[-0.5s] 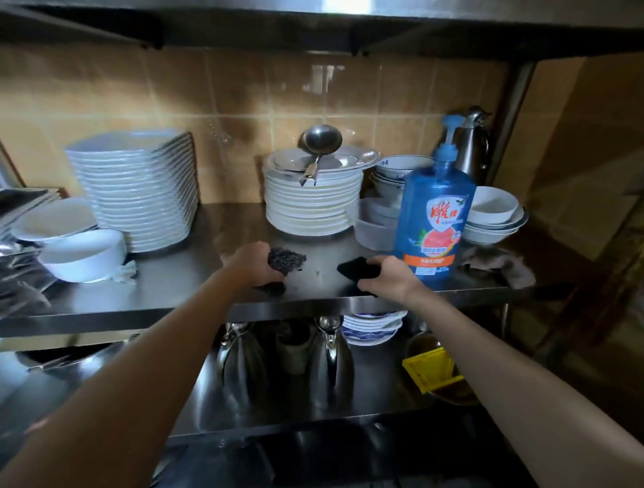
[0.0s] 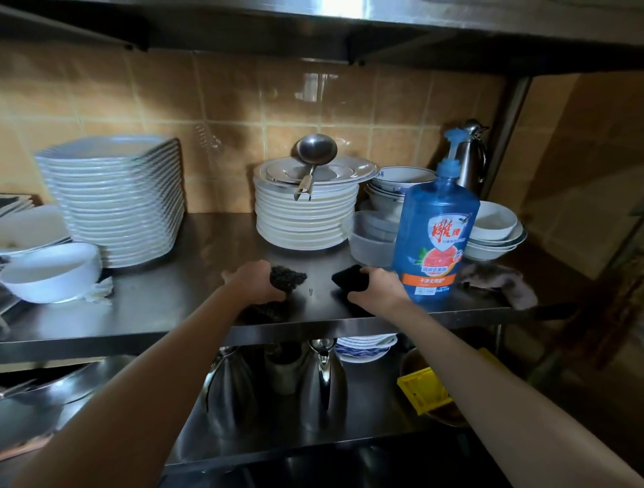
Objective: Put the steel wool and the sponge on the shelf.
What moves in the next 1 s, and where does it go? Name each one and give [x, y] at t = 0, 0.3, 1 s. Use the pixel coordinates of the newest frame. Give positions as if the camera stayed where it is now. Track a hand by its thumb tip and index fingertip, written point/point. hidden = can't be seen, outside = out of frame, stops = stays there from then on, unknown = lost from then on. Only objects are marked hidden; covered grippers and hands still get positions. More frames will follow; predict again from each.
black sponge: [350, 279] [352, 283] [360, 293]
left hand: [283, 295]/[267, 279] [293, 293]/[275, 277] [289, 290]/[276, 269]
right hand: [350, 294]/[358, 274] [351, 292]/[361, 278] [371, 302]/[370, 277]

